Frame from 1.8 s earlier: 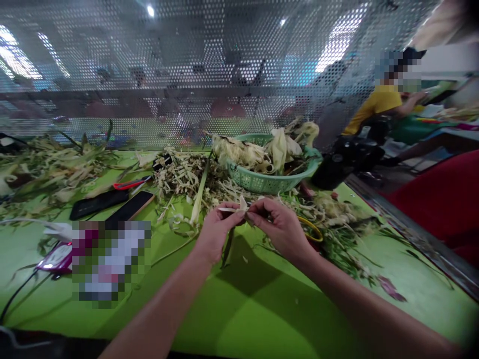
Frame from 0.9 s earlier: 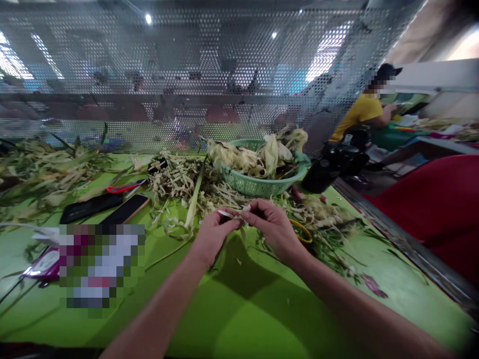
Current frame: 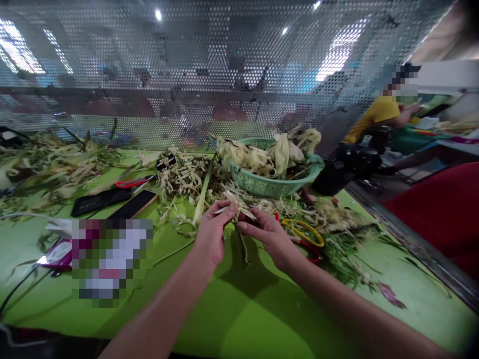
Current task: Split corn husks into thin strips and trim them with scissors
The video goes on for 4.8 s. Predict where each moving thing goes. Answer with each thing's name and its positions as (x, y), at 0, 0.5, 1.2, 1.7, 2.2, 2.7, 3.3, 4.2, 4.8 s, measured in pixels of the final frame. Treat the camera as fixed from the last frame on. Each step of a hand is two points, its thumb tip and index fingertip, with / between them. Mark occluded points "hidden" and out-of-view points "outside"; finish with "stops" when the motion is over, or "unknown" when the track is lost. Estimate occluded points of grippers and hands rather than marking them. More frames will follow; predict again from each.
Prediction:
pale corn husk piece with green stem: (237, 211) (239, 213) (227, 210) (230, 208) (232, 208) (245, 214) (237, 209) (242, 220) (241, 214)
left hand: (238, 206)/(230, 203) (238, 208)/(232, 207) (229, 203)/(224, 199) (234, 204)/(228, 201) (236, 207)/(231, 204) (248, 214)/(243, 213) (241, 209)/(235, 208) (249, 225)/(248, 225) (243, 212)/(238, 209)
right hand: (241, 223)/(242, 219) (244, 225)/(241, 227) (302, 208)/(298, 208) (291, 224)/(290, 224) (302, 200)/(304, 199) (257, 212)/(256, 214) (280, 208)/(273, 193) (252, 219)/(250, 224) (252, 215)/(252, 218)

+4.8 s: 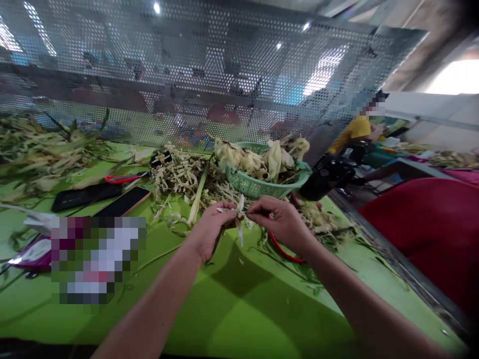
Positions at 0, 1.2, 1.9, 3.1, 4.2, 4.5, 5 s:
pale corn husk piece with green stem: (239, 214) (241, 212) (240, 222) (239, 218) (231, 208) (242, 208) (247, 211)
left hand: (242, 212)/(236, 209) (244, 212)/(236, 209) (246, 229)/(246, 228) (242, 221)/(245, 223) (234, 207)/(237, 206) (242, 211)/(246, 203) (238, 208)/(239, 205)
right hand: (250, 215)/(249, 218) (247, 213)/(249, 216) (248, 216)/(249, 220) (247, 213)/(248, 218) (238, 204)/(240, 207) (247, 202)/(249, 207) (254, 204)/(253, 205)

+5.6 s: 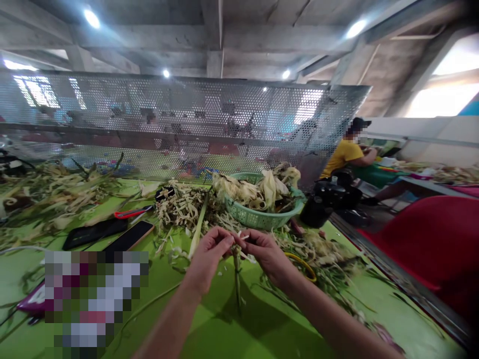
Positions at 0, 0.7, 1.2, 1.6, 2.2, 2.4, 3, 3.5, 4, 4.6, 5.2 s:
pale corn husk piece with green stem: (237, 249) (239, 257) (242, 261) (243, 256) (239, 256) (237, 256) (238, 257) (237, 258) (237, 256) (238, 258) (235, 249)
left hand: (233, 238)/(233, 243) (237, 248)/(236, 250) (243, 256)/(240, 254) (239, 250)/(237, 248) (237, 248)/(233, 247) (235, 247)/(230, 246) (234, 252)/(235, 248) (231, 250)/(237, 244) (232, 245)/(238, 242) (235, 245)/(239, 242) (228, 240)/(226, 241)
right hand: (239, 241)/(238, 243) (242, 246)/(246, 251) (241, 248)/(244, 253) (242, 248)/(239, 243) (242, 247)/(240, 250) (241, 248)/(240, 251) (241, 251)/(237, 250) (244, 253)/(240, 254) (241, 249)/(238, 246) (241, 247)/(238, 247) (249, 246)/(247, 246)

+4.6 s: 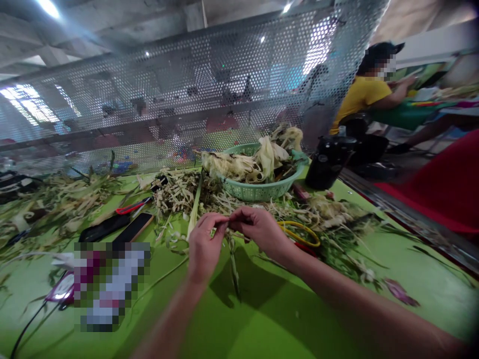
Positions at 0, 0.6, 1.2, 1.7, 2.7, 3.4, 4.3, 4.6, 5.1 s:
pale corn husk piece with green stem: (230, 235) (227, 227) (227, 225) (226, 230) (226, 233) (229, 233) (227, 231) (225, 235) (228, 235)
left hand: (225, 224)/(228, 220) (218, 220)/(217, 221) (221, 222)/(220, 222) (218, 221)/(217, 226) (228, 229)/(224, 227) (230, 232)/(228, 231) (225, 225)/(222, 224) (226, 228)/(221, 226) (224, 230)/(225, 225)

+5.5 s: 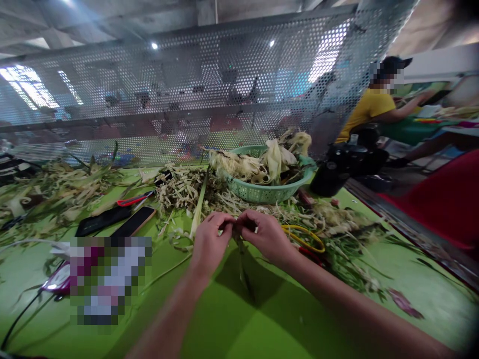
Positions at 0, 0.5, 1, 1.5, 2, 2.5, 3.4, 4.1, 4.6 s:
pale corn husk piece with green stem: (237, 236) (237, 234) (232, 225) (233, 224) (240, 220) (235, 218) (236, 220) (236, 218) (240, 221)
left hand: (230, 226)/(237, 223) (232, 224)/(233, 222) (221, 215)/(220, 215) (230, 218)/(226, 212) (242, 227)/(242, 217) (236, 224)/(236, 217) (238, 223)/(235, 217) (238, 224)/(233, 217) (244, 233)/(241, 224)
right hand: (241, 228)/(239, 229) (240, 224)/(237, 224) (246, 221)/(247, 222) (240, 219)/(244, 217) (247, 211)/(253, 215) (244, 215)/(243, 212) (245, 219)/(247, 223) (242, 217)/(243, 216) (243, 214)/(248, 221)

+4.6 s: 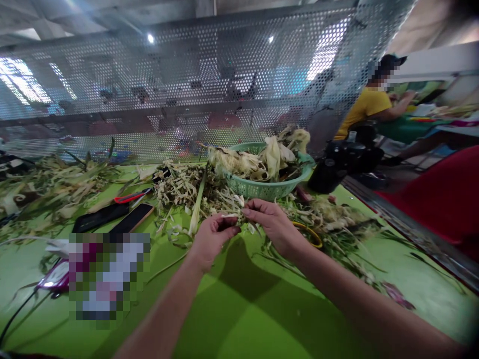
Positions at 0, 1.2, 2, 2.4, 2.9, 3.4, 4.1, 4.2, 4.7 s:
pale corn husk piece with green stem: (239, 216) (232, 220) (233, 222) (235, 219) (235, 221) (229, 224) (222, 222) stops
scissors with red and yellow handles: (303, 234) (303, 234) (303, 234) (303, 234) (303, 234) (279, 235) (280, 228) (278, 228) (259, 235)
left hand: (244, 229)/(240, 220) (231, 217)/(227, 215) (236, 223)/(236, 223) (239, 222)/(238, 220) (238, 223)/(238, 223) (230, 219)/(228, 219) (224, 217)/(223, 218) stops
right hand: (243, 210)/(248, 217) (233, 221)/(240, 221) (239, 217)/(240, 211) (240, 215)/(240, 215) (240, 214)/(241, 219) (288, 234)/(280, 227) (280, 238)/(272, 216) (276, 238)/(267, 215) (263, 250)/(248, 226)

